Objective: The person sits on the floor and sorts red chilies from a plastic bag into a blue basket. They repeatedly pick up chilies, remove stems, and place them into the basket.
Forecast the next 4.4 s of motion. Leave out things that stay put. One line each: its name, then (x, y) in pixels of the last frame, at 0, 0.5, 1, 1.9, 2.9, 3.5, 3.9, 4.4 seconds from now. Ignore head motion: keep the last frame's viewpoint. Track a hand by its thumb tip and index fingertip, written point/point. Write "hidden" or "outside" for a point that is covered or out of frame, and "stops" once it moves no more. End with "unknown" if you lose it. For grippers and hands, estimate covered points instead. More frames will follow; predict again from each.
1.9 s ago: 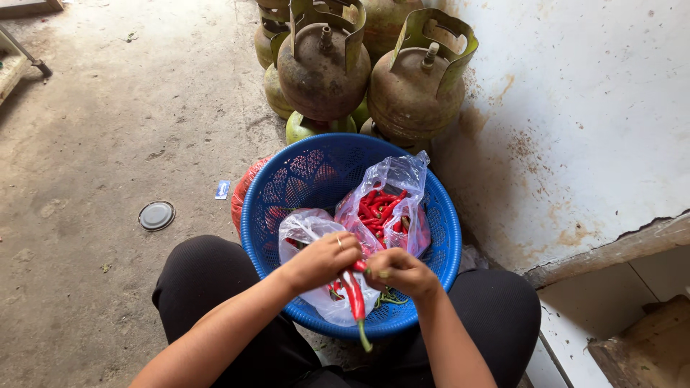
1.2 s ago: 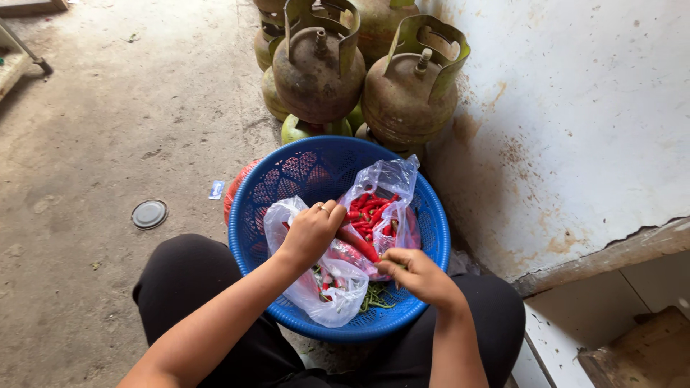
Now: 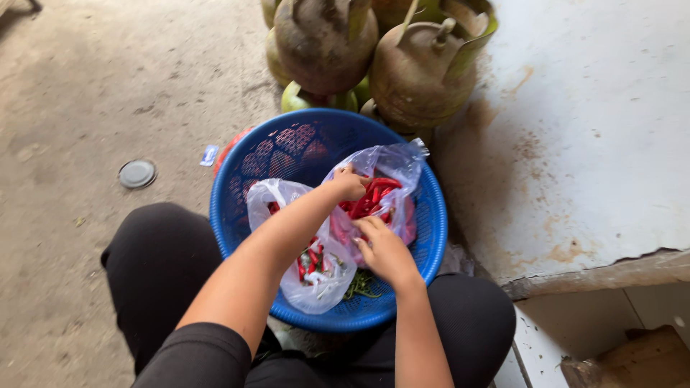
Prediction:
white plastic bag of stemmed chilies: (304, 250) (302, 257) (304, 249) (300, 247) (286, 246) stops
handful of red chilies: hidden hidden hidden hidden (320, 254) (328, 228) (326, 223) (336, 232)
left hand: (367, 191)/(376, 180) (308, 237)/(309, 232) (285, 223)/(299, 186) (274, 213)/(298, 175) (325, 235)/(323, 216) (324, 241)/(334, 220) (321, 233)/(330, 217) (333, 240)/(347, 232)
right hand: (356, 241)/(356, 223) (344, 257)/(342, 258) (316, 244)/(320, 232) (275, 257)/(273, 230) (325, 247)/(336, 228) (346, 227)/(343, 222) (351, 224)/(351, 222) (362, 227)/(359, 225)

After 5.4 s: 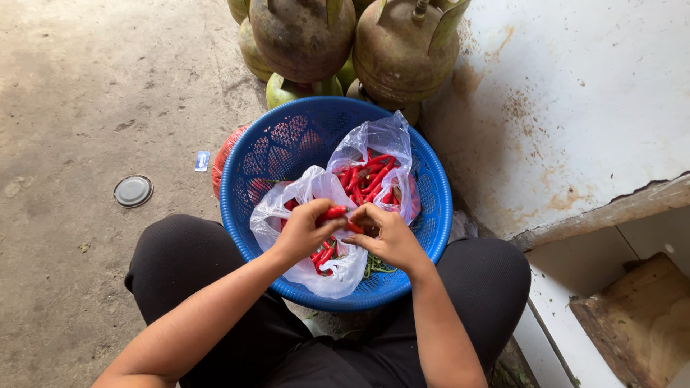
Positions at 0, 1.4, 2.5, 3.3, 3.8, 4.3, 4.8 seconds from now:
blue plastic basket: (336, 203) (336, 203) (335, 193) (356, 186) (369, 190) stops
handful of red chilies: (337, 216) (345, 231) (257, 143) (260, 170) (270, 180) (276, 184) (265, 169)
small kitchen knife: hidden hidden (260, 280) (260, 280) (265, 270) stops
left hand: (344, 222)/(339, 214) (358, 242)/(359, 244) (272, 155)/(265, 139) (268, 173)/(255, 175) (276, 185)/(264, 182) (281, 189)/(266, 194) (275, 171)/(261, 187)
right hand: (349, 237)/(353, 223) (375, 228)/(365, 238) (348, 314)/(339, 292) (349, 302)/(341, 279) (258, 284)/(262, 265) (269, 292)/(271, 255) (271, 295)/(276, 298)

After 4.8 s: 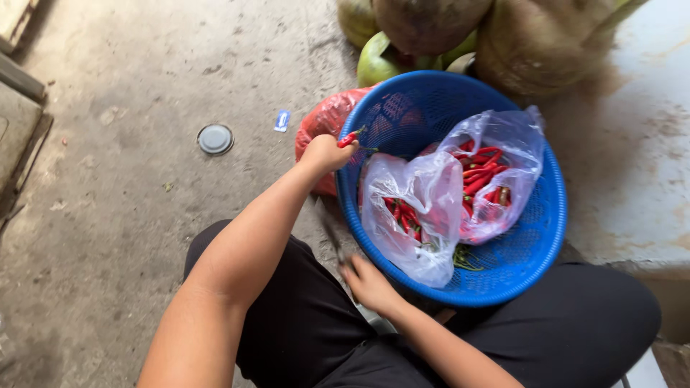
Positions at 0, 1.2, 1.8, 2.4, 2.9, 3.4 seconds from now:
blue plastic basket: (451, 188) (436, 194) stops
handful of red chilies: (346, 140) (444, 202) (436, 211) (438, 211) (442, 210) (449, 208)
small kitchen knife: (336, 246) (462, 202) (455, 208) (454, 213) (454, 209) (454, 200)
left hand: (358, 144)/(337, 158) (464, 203)/(470, 195) (454, 212)/(463, 208) (452, 210)/(460, 213) (455, 211)/(463, 209) (461, 211)/(454, 211)
right hand: (340, 269)/(341, 273) (474, 225)/(474, 197) (462, 228)/(465, 203) (463, 231)/(466, 203) (462, 225)/(461, 209) (460, 222)/(459, 211)

